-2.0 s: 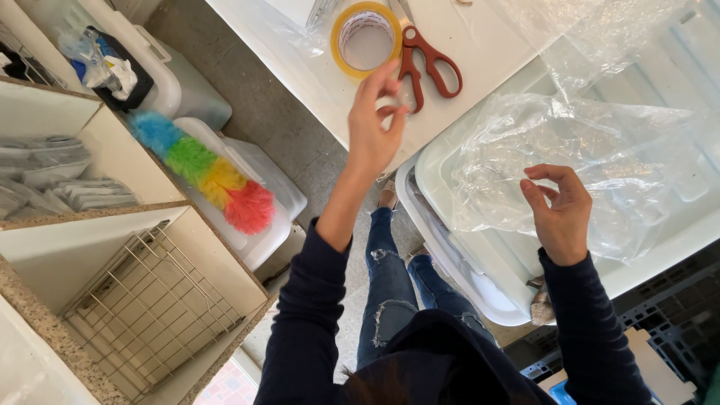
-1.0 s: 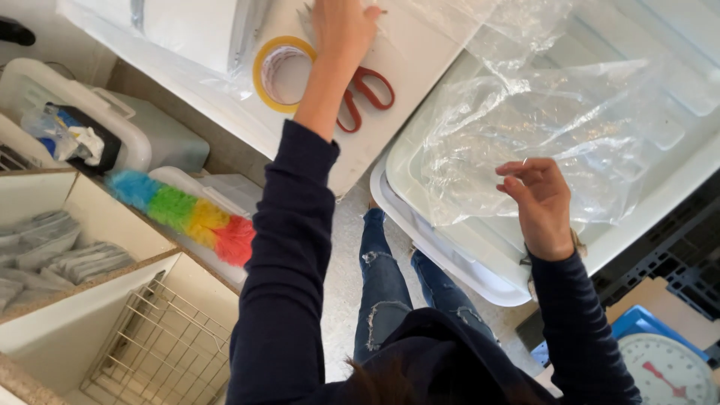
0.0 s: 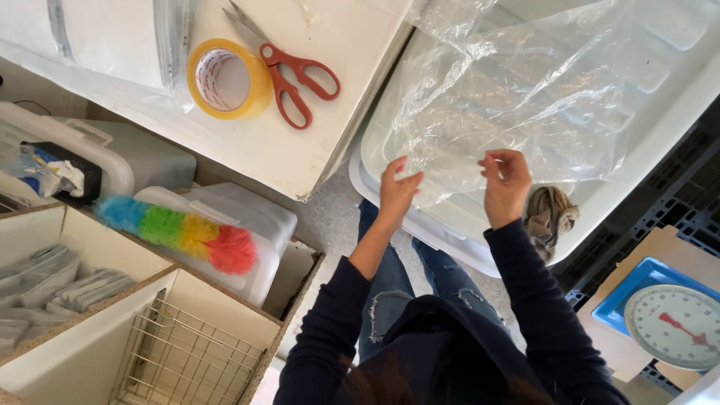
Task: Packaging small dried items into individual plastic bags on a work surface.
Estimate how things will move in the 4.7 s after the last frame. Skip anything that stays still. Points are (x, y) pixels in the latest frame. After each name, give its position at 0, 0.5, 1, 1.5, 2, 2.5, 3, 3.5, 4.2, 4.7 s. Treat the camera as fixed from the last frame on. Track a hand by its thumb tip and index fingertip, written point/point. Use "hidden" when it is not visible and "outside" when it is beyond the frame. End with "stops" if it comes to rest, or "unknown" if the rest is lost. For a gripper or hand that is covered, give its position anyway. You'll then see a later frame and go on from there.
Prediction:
clear plastic bag: (512, 101) (518, 103) (522, 105) (523, 101) (533, 99) (533, 97) (524, 103) (523, 103) (523, 103) (527, 99)
left hand: (422, 174)/(404, 158) (410, 145)/(412, 127) (409, 142)/(412, 120) (409, 131)/(416, 105) (453, 156)/(446, 119) (430, 126)/(425, 106) (436, 129)/(428, 119) (430, 130)/(419, 117) (437, 127)/(413, 119) (429, 130)/(412, 125)
right hand: (488, 157)/(493, 155) (492, 144)/(506, 119) (490, 145)/(508, 122) (502, 142)/(528, 122) (479, 144)/(500, 121) (489, 131)/(490, 127) (461, 129)/(464, 130) (455, 127)/(459, 127) (455, 127)/(494, 129) (462, 121)/(496, 127)

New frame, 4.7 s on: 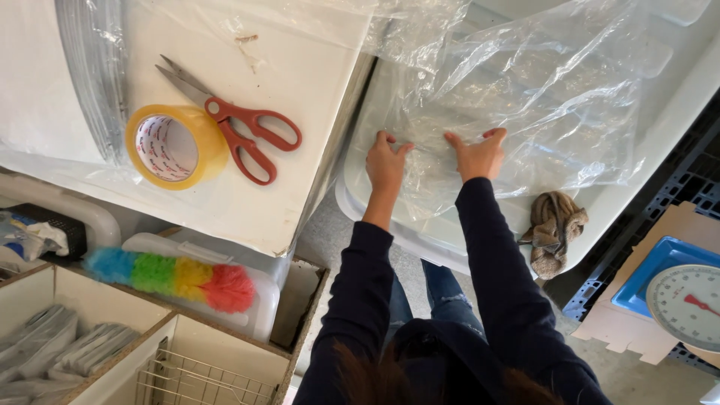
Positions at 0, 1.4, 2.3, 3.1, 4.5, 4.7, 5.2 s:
clear plastic bag: (515, 101) (534, 117) (580, 110) (555, 114) (529, 117) stops
left hand: (413, 147)/(394, 144) (435, 145)/(434, 139) (452, 130)/(460, 125) (415, 162)/(413, 150) (522, 138)/(539, 120) (511, 145)/(533, 114) (512, 148)/(540, 110)
right hand: (447, 134)/(484, 135) (531, 186)/(526, 191) (511, 213)/(526, 208) (549, 262)/(585, 231) (533, 141)/(534, 133) (524, 130)/(536, 116) (521, 134)/(528, 126)

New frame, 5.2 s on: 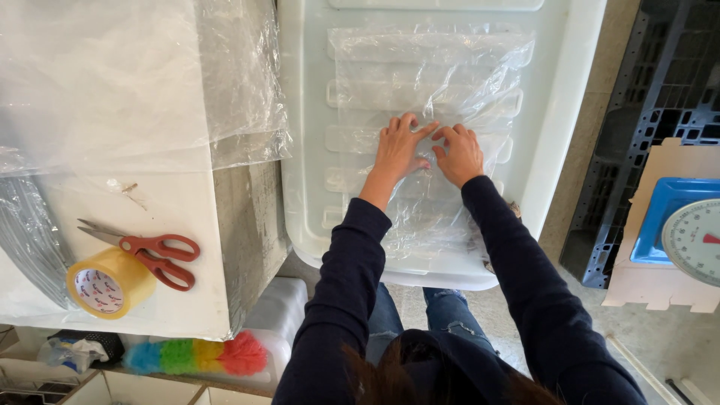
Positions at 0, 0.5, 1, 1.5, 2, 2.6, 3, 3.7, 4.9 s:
clear plastic bag: (428, 137) (426, 135) (428, 136) (429, 138) (426, 138) (424, 141) (424, 140) (425, 137) (422, 170)
left hand: (427, 168)/(437, 128) (427, 168)/(436, 127) (426, 169)/(437, 126) (427, 171)/(436, 129) (407, 164)/(417, 138) (406, 169)/(416, 139) (405, 168)/(416, 138) (405, 166)/(418, 133) (358, 229)/(327, 218)
right hand: (434, 151)/(436, 142) (437, 146)/(438, 147) (426, 146)/(428, 142) (427, 148)/(427, 153) (418, 151)/(418, 144) (419, 158)/(412, 161) (408, 154)/(408, 150) (478, 155)/(476, 153) (471, 258)/(462, 239)

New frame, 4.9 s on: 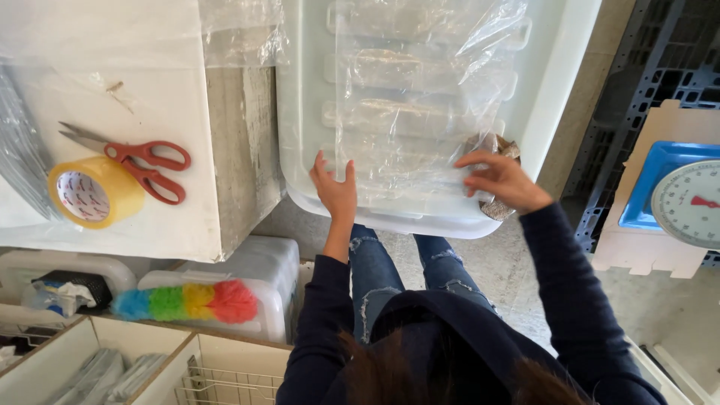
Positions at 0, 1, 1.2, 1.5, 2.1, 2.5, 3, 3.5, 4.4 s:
clear plastic bag: (422, 90) (395, 91) (399, 92) (399, 92) (395, 93) (398, 92) (405, 86) stops
left hand: (353, 165)/(322, 152) (316, 144)/(314, 142) (316, 148)/(301, 138) (349, 187)/(334, 192) (335, 182)/(341, 181) (372, 172)/(361, 166) (391, 171)/(382, 166) (361, 168)/(349, 168) (370, 147)/(358, 133)
right hand: (467, 183)/(459, 164) (452, 151)/(451, 138) (452, 152)/(450, 138) (451, 153)/(451, 140) (447, 153)/(446, 140) (448, 152)/(446, 139) (431, 149)/(430, 139) (386, 153)/(382, 147) (407, 164)/(408, 140)

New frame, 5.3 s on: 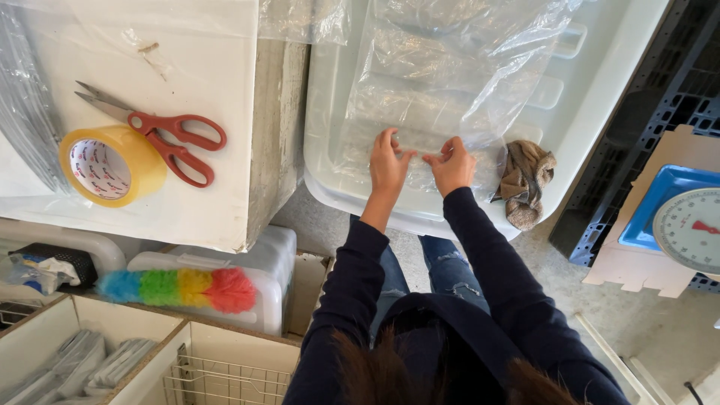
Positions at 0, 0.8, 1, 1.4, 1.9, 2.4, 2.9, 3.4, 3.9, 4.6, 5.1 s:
clear plastic bag: (444, 84) (446, 88) (447, 84) (448, 81) (448, 81) (452, 80) (456, 73) (451, 70) (449, 75) (446, 78) (444, 74)
left hand: (416, 154)/(397, 132) (344, 162)/(334, 167) (372, 178)/(360, 186) (383, 178)/(383, 177) (404, 187)/(394, 174) (406, 186)/(397, 173) (410, 188)/(405, 177) (416, 195)/(412, 183) (418, 190)/(417, 182) (422, 195)/(421, 186) (419, 189)/(419, 190)
right hand: (423, 158)/(443, 155) (455, 166)/(472, 171) (425, 185)/(435, 186) (412, 190)/(414, 185) (412, 195)/(411, 196) (419, 194)/(422, 192) (423, 191)/(421, 190) (423, 193)/(426, 192) (424, 196)/(426, 192) (447, 186)/(449, 177) (432, 189)/(432, 188)

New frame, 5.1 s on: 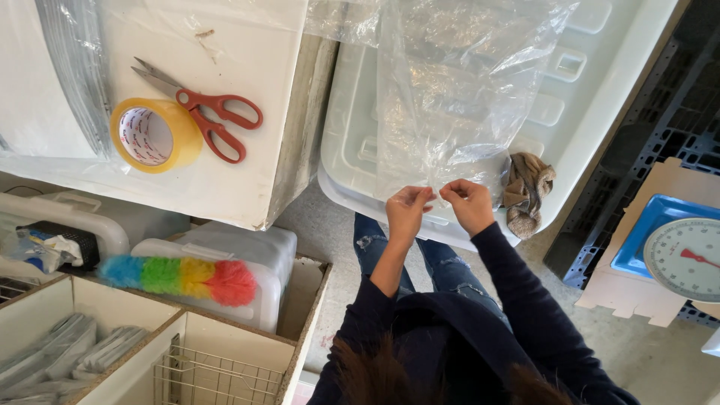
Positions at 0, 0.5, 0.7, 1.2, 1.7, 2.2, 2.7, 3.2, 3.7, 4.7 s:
clear plastic bag: (461, 84) (458, 87) (458, 88) (455, 91) (454, 90) (436, 97) stops
small scrap of clear tape: (206, 42) (206, 42) (206, 42) (206, 42) (206, 42) (206, 42) (206, 42) (206, 42) (264, 56) (470, 188)
left hand: (431, 188)/(430, 190) (426, 193)/(424, 196) (430, 193)/(427, 197) (438, 186)/(432, 192) (406, 182)/(406, 190) (352, 206)/(357, 204) (309, 216)/(318, 211) (300, 206)/(304, 202) (327, 190)/(330, 185) (461, 184)/(456, 165)
right hand: (441, 192)/(441, 191) (453, 185)/(441, 193) (440, 193)/(440, 192) (443, 206)/(442, 207) (492, 193)/(484, 193) (363, 160)/(369, 150) (179, 44)/(176, 41) (194, 37)/outside (250, 44)/(257, 24) (476, 187)/(490, 166)

